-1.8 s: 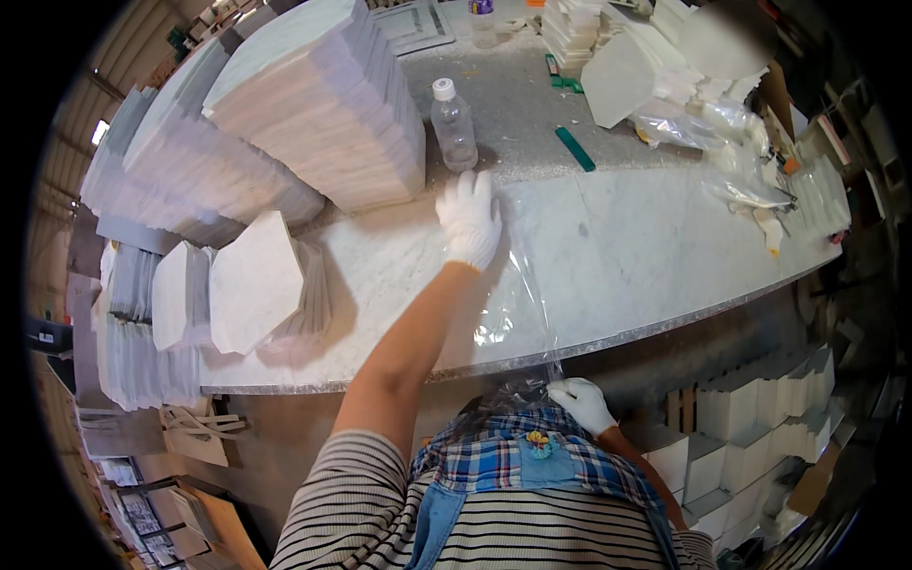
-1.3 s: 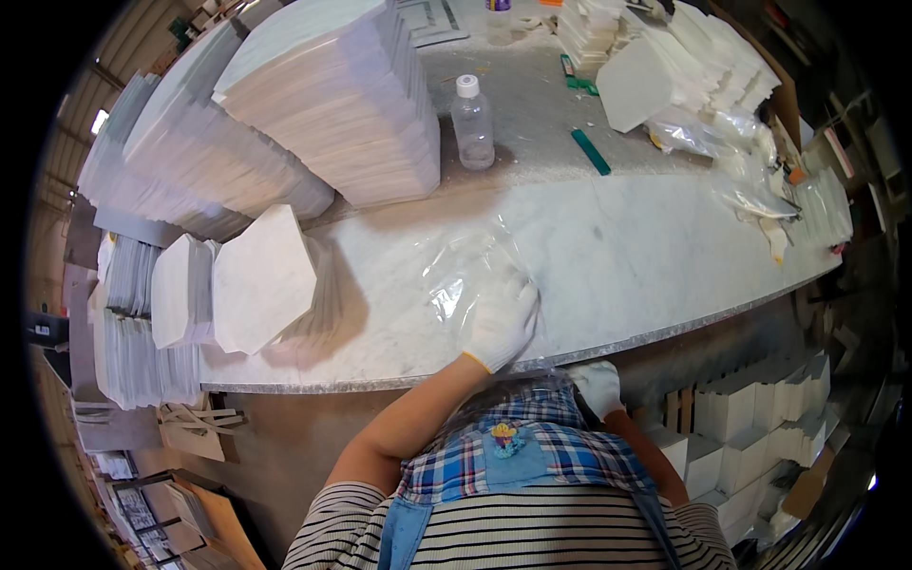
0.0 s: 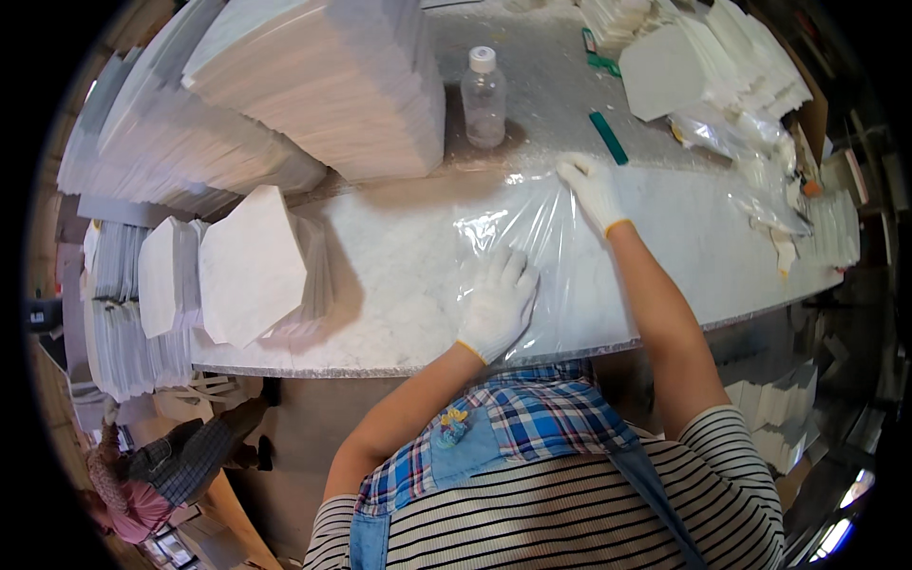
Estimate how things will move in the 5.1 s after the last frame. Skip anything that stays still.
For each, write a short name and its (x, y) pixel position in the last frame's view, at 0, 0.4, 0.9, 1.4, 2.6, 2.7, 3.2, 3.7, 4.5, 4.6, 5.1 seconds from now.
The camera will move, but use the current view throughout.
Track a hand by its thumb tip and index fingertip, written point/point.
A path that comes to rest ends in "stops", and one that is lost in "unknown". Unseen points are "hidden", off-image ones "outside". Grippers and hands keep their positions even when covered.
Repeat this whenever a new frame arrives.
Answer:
clear plastic film: (530, 249) (535, 248) (528, 239) (524, 235) (509, 276) stops
flat green cutter: (608, 137) (608, 137) (603, 130) (550, 156) (567, 151) stops
white octagonal marble tile: (251, 265) (251, 265) (251, 265) (251, 265) (251, 268) (256, 265) (264, 267) (295, 296) (364, 315) (357, 315) (403, 333)
left hand: (530, 291)/(533, 272) (564, 314)/(567, 268) (565, 320)/(571, 268) (571, 312)/(575, 261) (287, 285)/(326, 296) (294, 286)/(334, 292) (313, 284)/(318, 261) (396, 357)/(387, 324) (259, 310)/(254, 285) (261, 325)/(235, 296) (384, 300)/(382, 270)
right hand: (561, 168)/(560, 162) (556, 147)/(555, 144) (597, 137)/(606, 121) (558, 161)/(550, 142) (366, 227)/(352, 212) (359, 235)/(346, 220) (358, 245)/(342, 219) (319, 275)/(310, 175) (383, 239)/(319, 195) (382, 241)/(324, 193) (508, 269)/(475, 265)

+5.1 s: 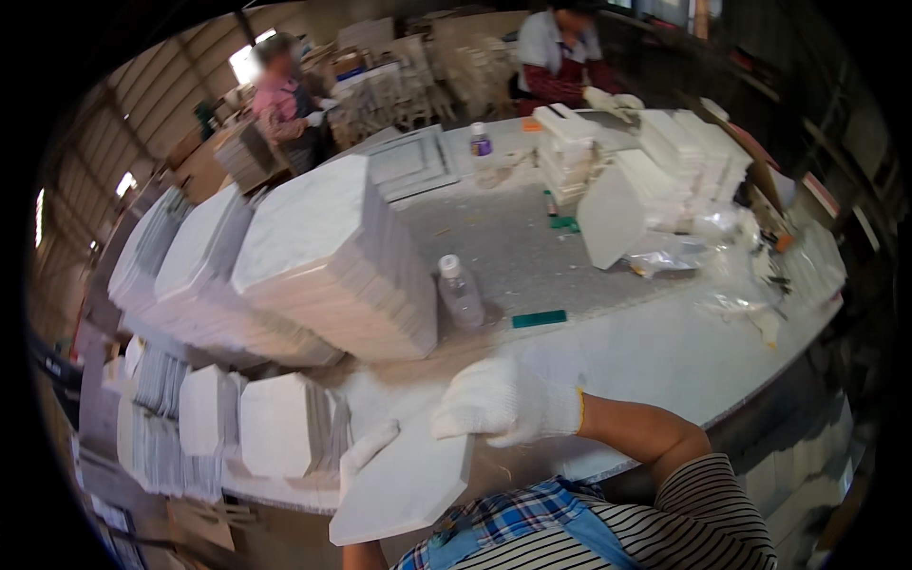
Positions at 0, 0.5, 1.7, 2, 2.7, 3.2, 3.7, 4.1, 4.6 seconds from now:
white octagonal marble tile: (406, 477) (554, 344) hidden hidden hidden hidden hidden hidden hidden
left hand: (393, 455)/(392, 432) (483, 454)/(486, 438) (462, 477)/(464, 467) (453, 467)/(450, 454) (445, 448)/(444, 429) (355, 441)/(357, 427) (216, 439)/(228, 442) (213, 435)/(227, 436) (206, 426)/(219, 428)
right hand: (473, 433)/(443, 432) (604, 353)/(608, 333) (511, 406)/(506, 398) (487, 428)/(479, 426) (401, 233)/(401, 205) (409, 278)/(402, 258) (340, 379)/(336, 369) (296, 422)/(295, 415) (301, 411)/(296, 404)

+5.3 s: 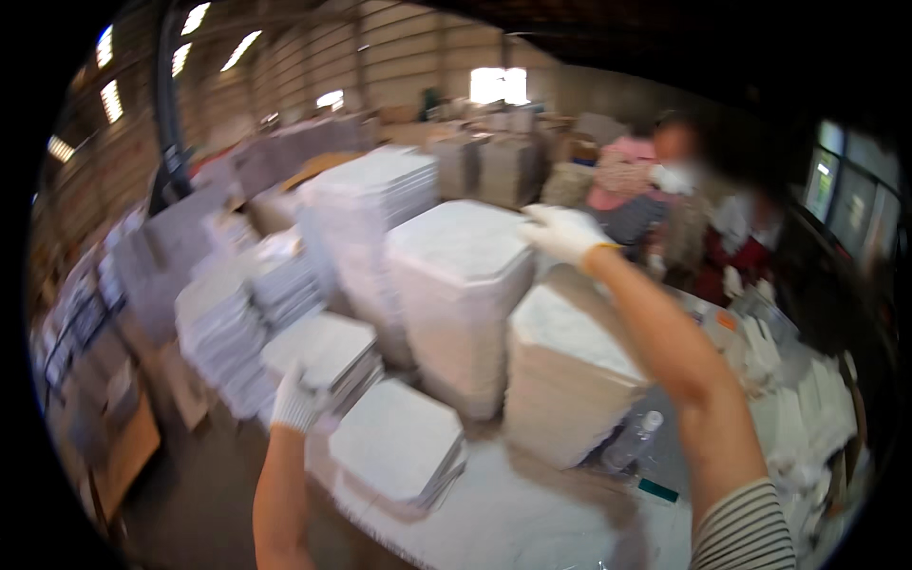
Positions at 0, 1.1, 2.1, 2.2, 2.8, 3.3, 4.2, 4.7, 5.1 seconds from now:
white octagonal marble tile: (318, 349) (315, 350) (307, 351) (310, 350) (313, 351) (312, 362) (374, 444) (392, 492) (428, 557)
white octagonal marble tile: (462, 238) (468, 240) (466, 253) (467, 252) (461, 250) (463, 248) (465, 220) (522, 201) (570, 511)
left hand: (297, 355)/(314, 361) (292, 359)/(299, 357) (288, 362)/(295, 359) (288, 362)/(295, 359) (295, 364)/(299, 358) (290, 385)/(293, 374) (341, 492)/(342, 463) (349, 530)/(355, 507) outside/(402, 562)
right hand: (530, 231)/(535, 217) (525, 234)/(528, 227) (521, 281)/(529, 257) (519, 286)/(525, 261) (472, 291)/(472, 271) (465, 290)/(474, 274) (475, 218)/(482, 214) (556, 129)/(566, 113) (580, 458)/(595, 441)

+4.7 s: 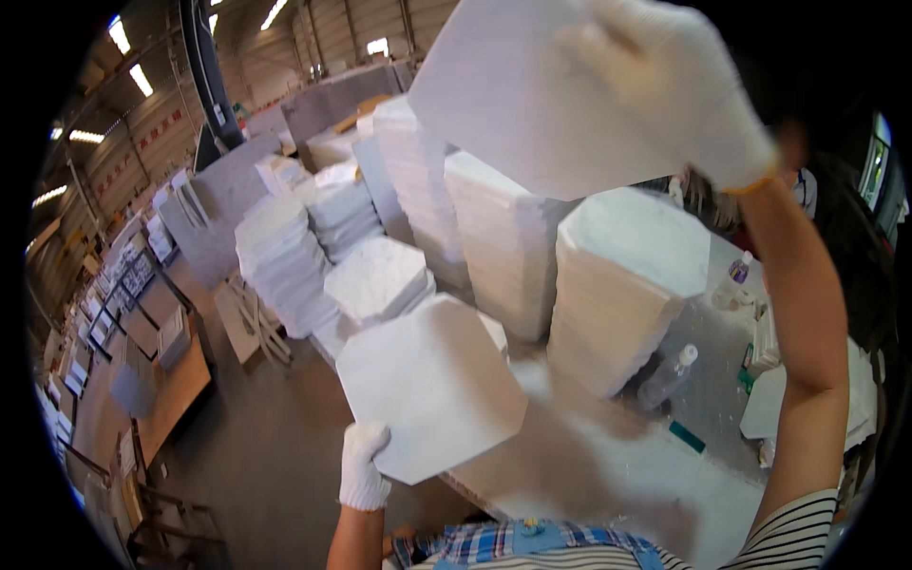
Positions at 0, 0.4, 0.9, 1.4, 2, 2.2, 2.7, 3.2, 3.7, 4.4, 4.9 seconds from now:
white octagonal marble tile: (432, 389) (456, 456) (528, 466) (549, 452) (559, 423) (559, 430) (560, 444) (552, 450) (548, 454) (558, 452) (549, 442)
white octagonal marble tile: (549, 93) (595, 384) (587, 440) (568, 439) (568, 419) (567, 425) (569, 440) (559, 444) (554, 448) (564, 446) (555, 434)
left hand: (386, 426)/(395, 406) (423, 472)/(432, 464) (522, 483)/(523, 465) (565, 467)/(560, 468) (519, 397)/(523, 394) (520, 372)/(544, 390) (522, 376)/(544, 394) (501, 390)/(521, 405) (500, 394)/(521, 406) (491, 397)/(520, 416) (481, 387)/(509, 396)
right hand: (576, 41)/(587, 31) (606, 340)/(623, 331) (577, 408)/(591, 404) (550, 416)/(563, 407) (569, 455)/(587, 442) (579, 470)/(583, 449) (562, 500)/(575, 479) (563, 489)/(598, 463) (567, 494)/(598, 461) (580, 491)/(599, 470) (579, 492)/(589, 476)

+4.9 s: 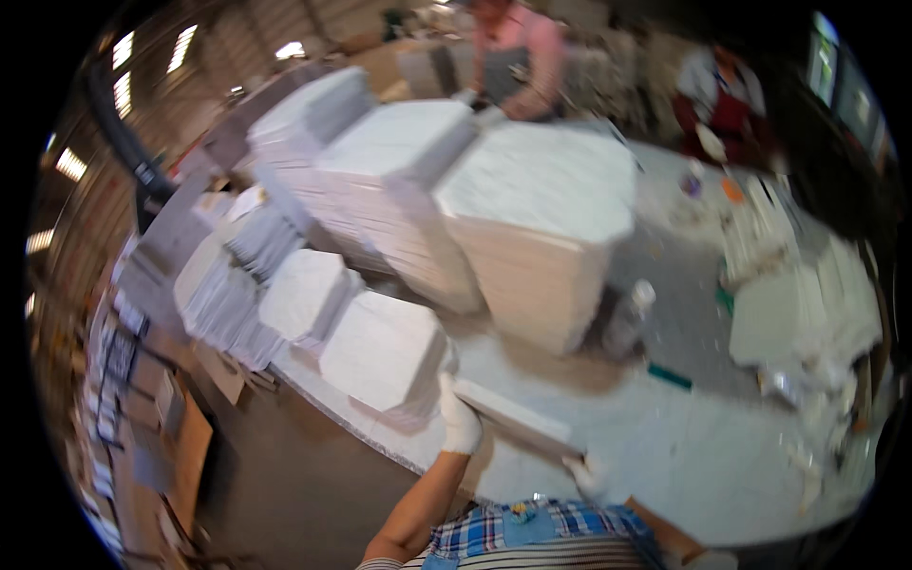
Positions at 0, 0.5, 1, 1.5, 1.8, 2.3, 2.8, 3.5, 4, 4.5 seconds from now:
white octagonal marble tile: (516, 419) (579, 462) (567, 459) (534, 419) (574, 457) (586, 490) (587, 500) hidden hidden hidden
left hand: (431, 381)/(463, 381) (525, 417)/(528, 423) (525, 435)/(532, 427) (490, 409)/(498, 398) (538, 438)/(543, 429) (558, 473)/(564, 454) (563, 485)/(566, 472) (567, 492)/(550, 474) (532, 494)/(518, 483) (494, 533)/(488, 523)
right hand: (562, 463)/(569, 444) (633, 482)/(629, 486) (634, 466)/(621, 460) (605, 513)/(600, 505) (601, 526)/(601, 519) (593, 558)/(597, 554) (588, 557)/(601, 556) (650, 445)/(656, 428) unknown

